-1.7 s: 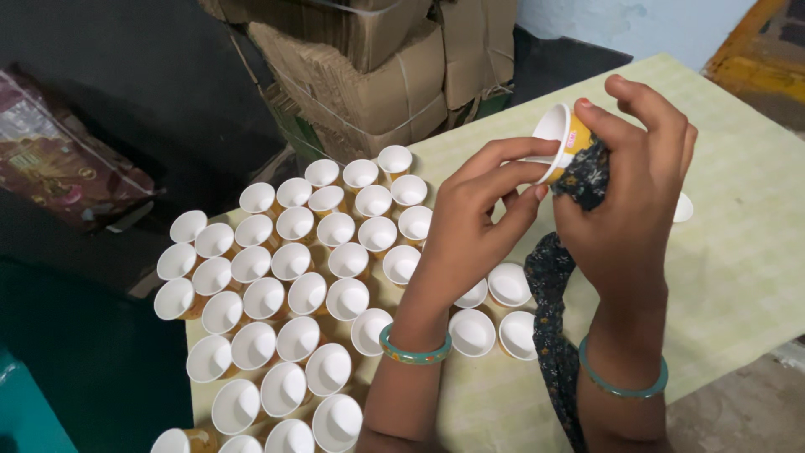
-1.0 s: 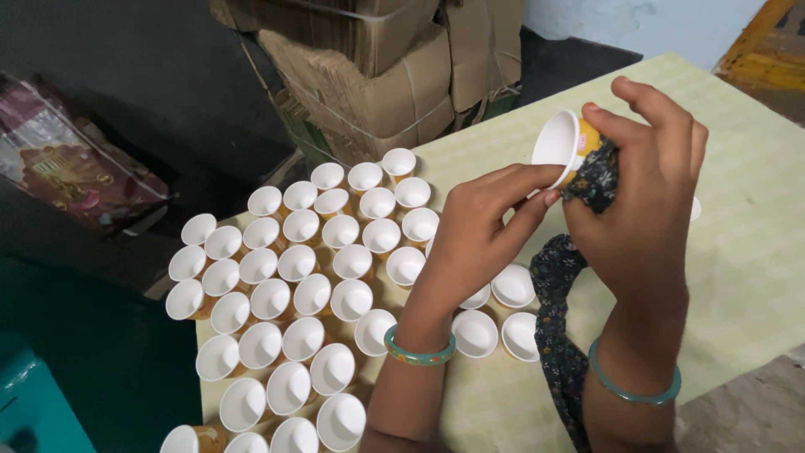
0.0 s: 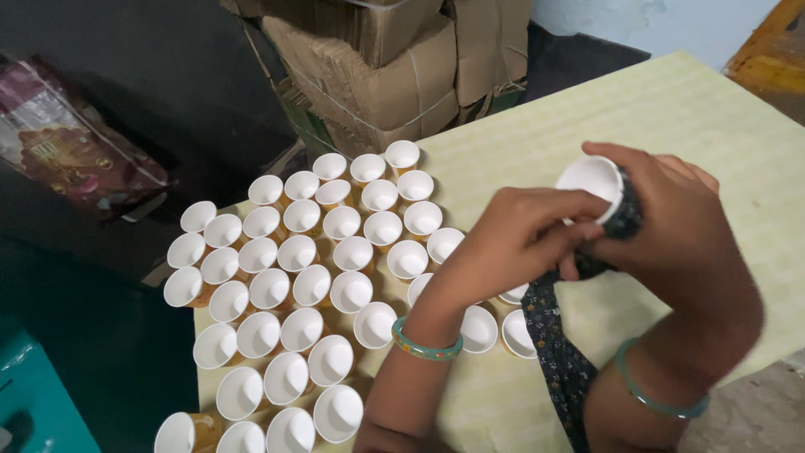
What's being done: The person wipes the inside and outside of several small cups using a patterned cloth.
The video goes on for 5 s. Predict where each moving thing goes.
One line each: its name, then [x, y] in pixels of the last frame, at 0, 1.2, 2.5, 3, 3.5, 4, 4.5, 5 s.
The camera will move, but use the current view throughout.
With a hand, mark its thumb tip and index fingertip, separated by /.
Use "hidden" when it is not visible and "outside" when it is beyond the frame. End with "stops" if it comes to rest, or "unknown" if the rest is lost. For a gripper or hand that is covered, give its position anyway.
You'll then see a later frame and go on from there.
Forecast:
dark floral cloth: [553, 321] [548, 318] [568, 319] [554, 312] [587, 305] [618, 316] [608, 312] [611, 315]
yellow paper cup: [595, 193] [565, 173] [616, 174] [545, 185] [580, 216] [625, 238] [638, 227] [644, 235]
left hand: [595, 231]/[606, 220] [552, 218]/[587, 195] [600, 227]/[604, 209] [533, 225]/[550, 215] [559, 260]/[577, 248] [569, 273]/[572, 257] [610, 265]/[582, 248] [599, 261]/[597, 246]
right hand: [584, 234]/[595, 150] [561, 204]/[565, 139] [577, 230]/[602, 156] [531, 224]/[558, 148] [599, 243]/[580, 179] [678, 156]/[643, 186] [778, 190]/[742, 204] [734, 180]/[749, 188]

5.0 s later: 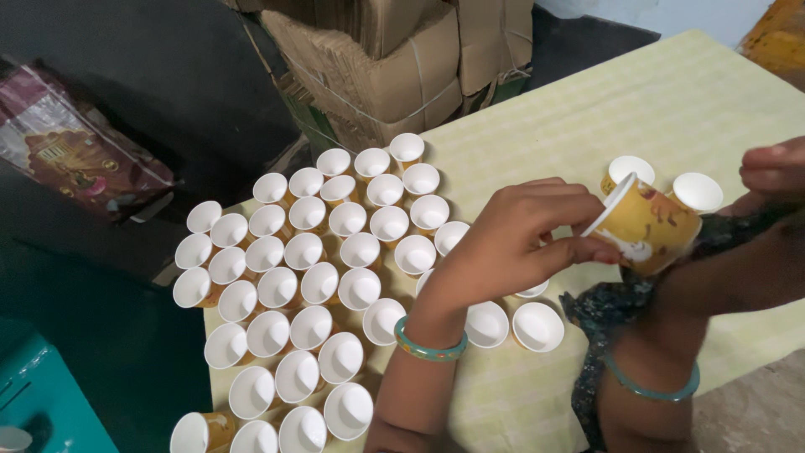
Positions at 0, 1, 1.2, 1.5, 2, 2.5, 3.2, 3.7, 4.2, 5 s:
dark floral cloth: [613, 308] [627, 299] [626, 299] [619, 275] [613, 276] [629, 296] [621, 268] [598, 269] [601, 276] [597, 288]
yellow paper cup: [644, 226] [680, 230] [687, 224] [643, 174] [648, 207] [598, 269] [604, 229] [610, 193] [623, 184] [575, 210]
left hand: [599, 253]/[596, 238] [653, 261]/[634, 238] [659, 254]/[645, 230] [640, 206]/[616, 194] [613, 218]/[650, 200] [574, 266]/[611, 272] [595, 257]/[635, 248] [575, 236]/[596, 226] [589, 230]/[630, 209] [574, 247]/[599, 165]
right hand: [740, 166]/[756, 174] outside/[796, 213] outside/[798, 210] outside/[784, 206] outside/[799, 232] outside [776, 133]/[757, 86] [611, 270]/[607, 195] [610, 252]/[614, 178] [575, 291]/[589, 227]

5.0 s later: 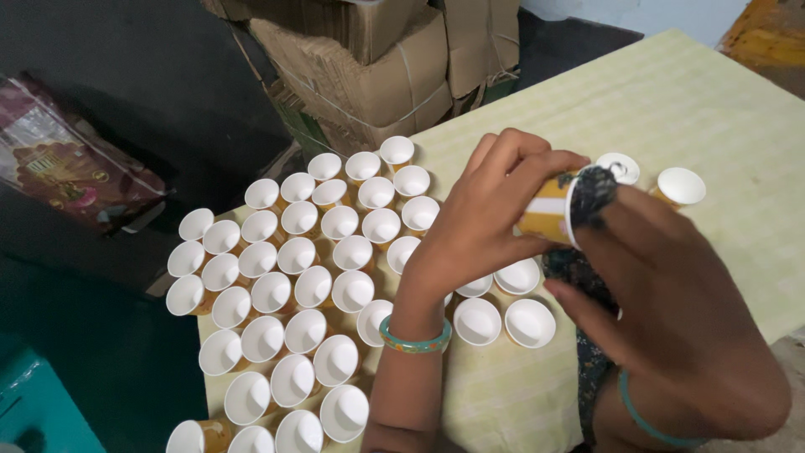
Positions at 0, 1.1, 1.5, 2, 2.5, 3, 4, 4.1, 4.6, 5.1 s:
dark floral cloth: [585, 283] [582, 299] [565, 287] [625, 300] [612, 281] [591, 298] [587, 293] [584, 294] [580, 293] [564, 270]
yellow paper cup: [562, 208] [567, 190] [568, 189] [541, 140] [624, 102] [579, 186] [574, 191] [574, 191] [574, 191] hidden
yellow paper cup: [517, 274] [517, 274] [517, 274] [517, 274] [517, 274] [517, 274] [520, 285] [518, 287] [522, 270] [546, 144]
left hand: [562, 244]/[583, 163] [521, 201]/[568, 149] [541, 194]/[598, 162] [557, 181]/[502, 108] [558, 189]/[495, 78] [554, 196]/[522, 109] [531, 288]/[528, 268] [531, 288]/[527, 270] [526, 246]/[538, 238] [532, 169]/[523, 132]
right hand: [564, 287]/[576, 224] [587, 271]/[585, 245] [578, 224]/[574, 202] [677, 205]/[673, 205] [625, 151]/[632, 134] [584, 204]/[595, 198] [603, 202]/[596, 181] [597, 202]/[592, 182] [598, 211]/[599, 176] [547, 189]/[550, 163]

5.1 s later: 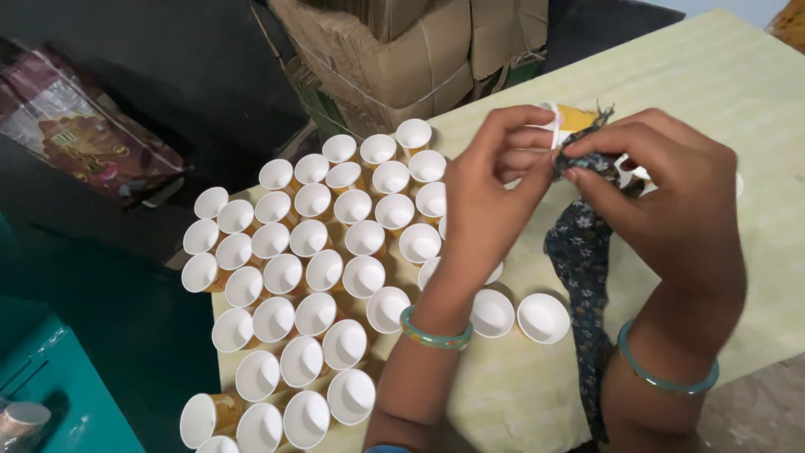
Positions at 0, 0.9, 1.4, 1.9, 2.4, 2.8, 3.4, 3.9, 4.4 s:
dark floral cloth: [581, 264] [591, 277] [597, 275] [586, 284] [585, 285] [580, 287] [590, 282] [579, 278] [584, 281]
yellow paper cup: [569, 130] [565, 150] [584, 174] [579, 142] [579, 138] [565, 134] [554, 134] [531, 134] [528, 132]
left hand: [553, 157]/[545, 118] [556, 178]/[530, 136] [574, 196]/[575, 144] [555, 172]/[548, 135] [555, 177]/[568, 140] [541, 171]/[548, 141] [547, 172]/[549, 149] [526, 167]/[526, 146] [530, 171]/[528, 151]
right hand: [568, 179]/[572, 151] [587, 167]/[593, 147] [603, 152]/[618, 140] [586, 187]/[589, 169] [590, 186]/[579, 166] [563, 185]/[561, 164] [572, 171]/[580, 144] [551, 189]/[553, 143] [560, 174]/[572, 139]

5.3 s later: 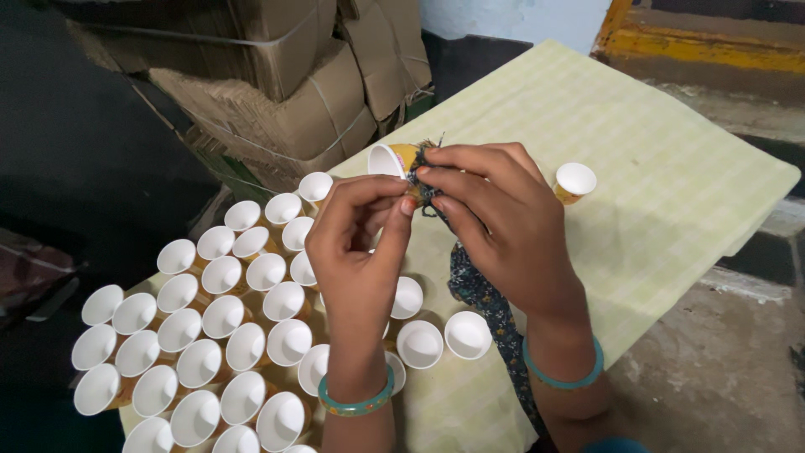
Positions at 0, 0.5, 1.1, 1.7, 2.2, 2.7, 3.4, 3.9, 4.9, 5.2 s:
dark floral cloth: [481, 289] [474, 289] [496, 289] [491, 295] [468, 307] [483, 299] [471, 317] [460, 343] [455, 326] [449, 328]
yellow paper cup: [396, 167] [401, 166] [423, 162] [420, 166] [425, 160] [433, 208] [400, 234] [368, 227] [361, 243] [349, 239]
left hand: [408, 202]/[398, 187] [409, 199]/[397, 183] [419, 202]/[406, 189] [421, 209]/[411, 197] [404, 199]/[399, 189] [407, 209]/[405, 193] [385, 209]/[381, 197] [336, 213]/[331, 201] [313, 217]/[315, 202] [287, 221]/[291, 205]
right hand: [437, 203]/[426, 171] [451, 183]/[448, 161] [480, 176]/[477, 151] [467, 182]/[465, 156] [430, 213]/[427, 193] [473, 181]/[462, 164] [437, 228]/[423, 210] [411, 262]/[402, 245] [413, 233]/[408, 215] [403, 243]/[396, 226]

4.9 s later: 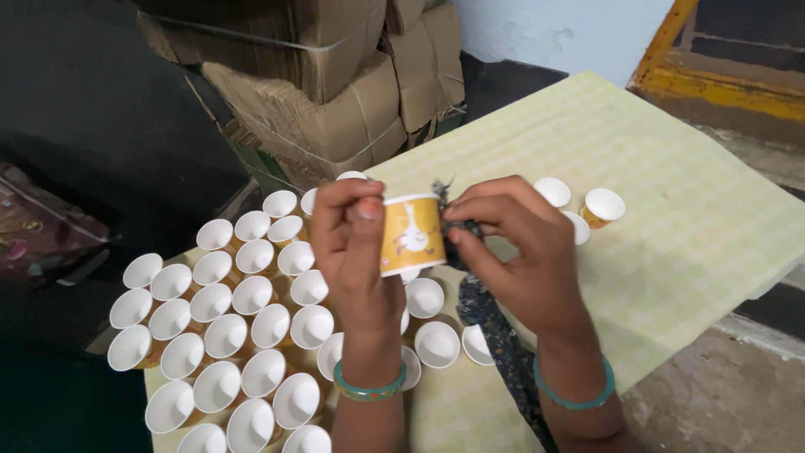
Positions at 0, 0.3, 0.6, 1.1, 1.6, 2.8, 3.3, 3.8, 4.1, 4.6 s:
dark floral cloth: [491, 321] [484, 323] [489, 319] [497, 318] [500, 326] [491, 335] [492, 342] [492, 334] [504, 321] [492, 314]
yellow paper cup: [410, 234] [400, 230] [417, 228] [434, 237] [427, 235] [435, 218] [439, 231] [438, 219] [466, 214] [440, 185]
left hand: [371, 206]/[373, 193] [349, 206]/[351, 193] [373, 203]/[372, 191] [406, 209]/[408, 198] [391, 203]/[395, 193] [391, 185]/[410, 167] [407, 190]/[427, 180] [410, 190]/[426, 174] [420, 183]/[452, 174] [392, 185]/[420, 162]
right hand: [457, 231]/[457, 214] [447, 240]/[443, 222] [462, 240]/[464, 221] [473, 239]/[483, 229] [481, 258]/[479, 239] [478, 260]/[482, 247] [482, 262]/[481, 252] [489, 249]/[490, 240] [510, 226]/[513, 221] [492, 224]/[493, 210]

